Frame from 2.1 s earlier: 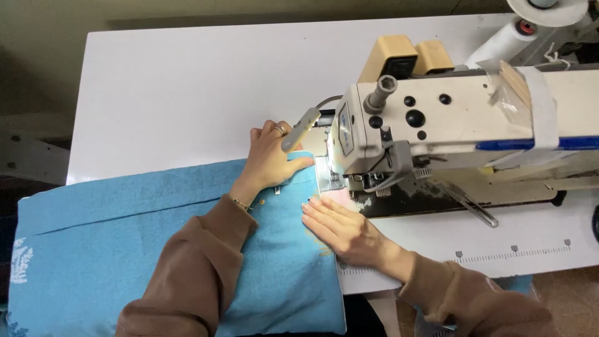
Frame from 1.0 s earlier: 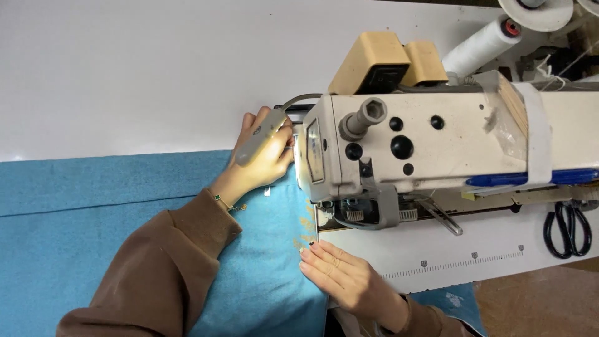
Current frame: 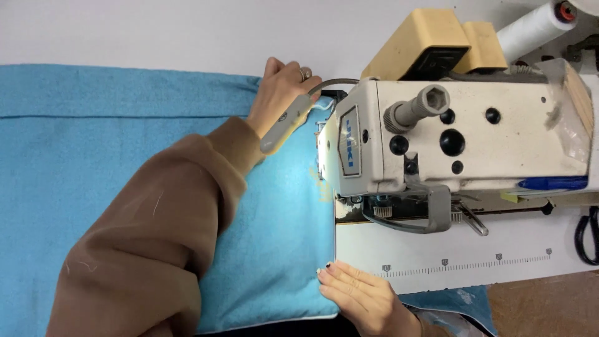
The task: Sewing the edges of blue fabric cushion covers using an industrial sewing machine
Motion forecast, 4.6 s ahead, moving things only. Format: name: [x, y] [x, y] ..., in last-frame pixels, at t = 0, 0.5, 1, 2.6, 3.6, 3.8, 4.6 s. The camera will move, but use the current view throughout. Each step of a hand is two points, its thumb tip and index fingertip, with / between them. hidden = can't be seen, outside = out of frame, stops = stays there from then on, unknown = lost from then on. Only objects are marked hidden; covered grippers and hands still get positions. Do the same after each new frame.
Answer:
blue cushion cover with white piping: [122, 197] [131, 126] [134, 98] [113, 80] [119, 85] [122, 86] [134, 101]
left hand: [307, 80]/[311, 93] [302, 22]/[309, 31] [322, 120]/[325, 107] [142, 140]/[141, 94] [150, 186]/[171, 175] [147, 186]/[172, 177] [115, 182]/[140, 178]
right hand: [340, 303]/[322, 287] [319, 246]/[321, 227] [320, 236]/[321, 216] outside/[198, 288] unknown

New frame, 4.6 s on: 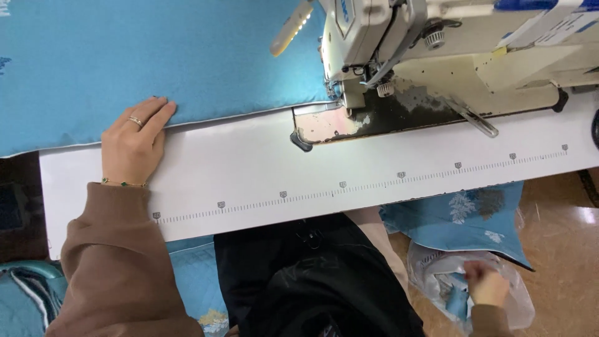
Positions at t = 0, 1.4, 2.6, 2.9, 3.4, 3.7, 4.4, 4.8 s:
blue cushion cover with white piping: [159, 33] [152, 18] [240, 216] [236, 196] [237, 201] [237, 213] [235, 196] [243, 219]
left hand: [152, 112]/[172, 106] [235, 104]/[249, 100] [324, 117]/[336, 104] [319, 113]/[333, 99] [311, 85]/[320, 81] [316, 85]/[306, 89] [314, 59]/[306, 65] [259, 148]/[228, 103]
right hand: [468, 266]/[465, 268] [320, 141]/[327, 112] [351, 176]/[339, 166] [349, 168]/[338, 160] [344, 167]/[338, 160] [346, 177]/[336, 167] [337, 161]/[329, 147] [333, 265]/[337, 267]

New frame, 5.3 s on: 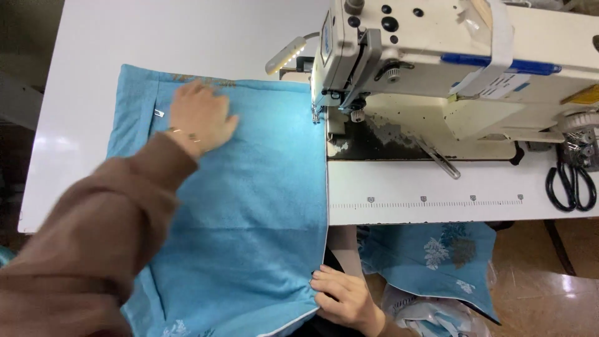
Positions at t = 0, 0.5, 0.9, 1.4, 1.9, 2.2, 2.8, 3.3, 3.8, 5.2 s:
blue cushion cover with white piping: [215, 225] [215, 207] [216, 165] [215, 114] [213, 86] [217, 81] [220, 56] [217, 18] [217, 2] [217, 10]
left hand: [236, 118]/[224, 110] [308, 92]/[303, 85] [323, 57]/[307, 50] [316, 13]/[305, 5] unknown
right hand: [315, 305]/[320, 296] [328, 280]/[313, 274] [320, 247]/[310, 242] [322, 187]/[317, 191] [324, 178]/[313, 164] [323, 216]/[316, 206] [309, 216]/[313, 200] [313, 167]/[314, 149] [314, 149]/[311, 119] [254, 121]/[240, 112]

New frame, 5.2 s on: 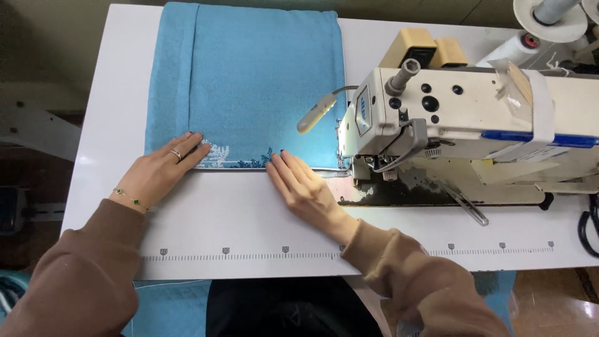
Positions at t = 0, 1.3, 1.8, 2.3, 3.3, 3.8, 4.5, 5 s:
blue cushion cover with white piping: [248, 66] [202, 233] [197, 228] [203, 163] [198, 121] [205, 109] [205, 105] [204, 97]
left hand: [172, 160]/[205, 147] [326, 171]/[335, 161] [333, 135]/[329, 136] [343, 90]/[331, 85] [341, 110]/[337, 107] [329, 153]/[331, 154] [326, 166]/[334, 165] [345, 138]/[347, 122]
right hand: [283, 175]/[269, 165] [361, 269]/[342, 255] [350, 288]/[338, 275] [347, 227]/[334, 216] [359, 192]/[343, 189] [351, 197]/[344, 183] [350, 199]/[340, 182] [340, 199]/[339, 186]

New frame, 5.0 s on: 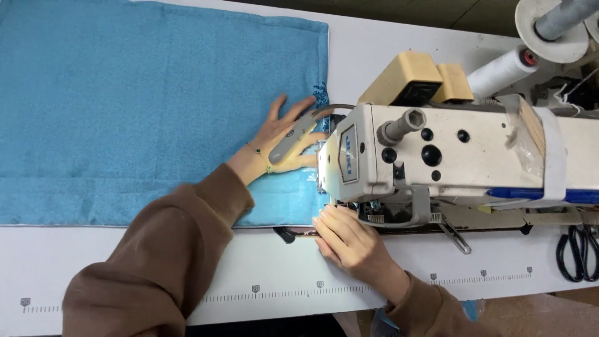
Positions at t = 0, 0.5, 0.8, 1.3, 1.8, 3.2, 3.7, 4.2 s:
blue cushion cover with white piping: [150, 112] [154, 94] [148, 89] [148, 94] [149, 91] [200, 334] [198, 321] [197, 295]
left hand: [325, 160]/[328, 140] [310, 113]/[313, 117] [308, 106]/[317, 111] [302, 177]/[300, 148] [100, 181]/[135, 172] [309, 217]/[321, 206] [299, 157]/[305, 159] [311, 151]/[311, 145]
right hand: [316, 236]/[315, 221] [319, 220]/[314, 202] [320, 224]/[314, 213] [316, 237]/[316, 231] [301, 253]/[305, 246] outside/[326, 333] [329, 331]/[321, 320] [326, 310]/[318, 300]

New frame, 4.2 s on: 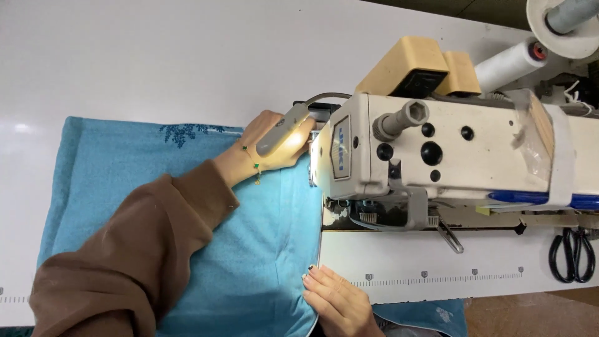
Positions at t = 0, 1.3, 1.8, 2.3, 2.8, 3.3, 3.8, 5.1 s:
blue cushion cover with white piping: [178, 286] [190, 200] [190, 181] [196, 109] [197, 73] [197, 60] [200, 39] [95, 172]
left hand: [303, 138]/[303, 132] [315, 146]/[323, 122] [314, 130]/[311, 114] [329, 80]/[309, 53] [341, 66]/[333, 37] [312, 117]/[310, 105] [320, 104]/[307, 85] [134, 253]/[69, 232]
right hand: [312, 304]/[305, 293] outside outside [318, 281]/[308, 277] [298, 258]/[305, 230] [310, 244]/[307, 226] [313, 213]/[309, 189] [287, 242]/[281, 242]

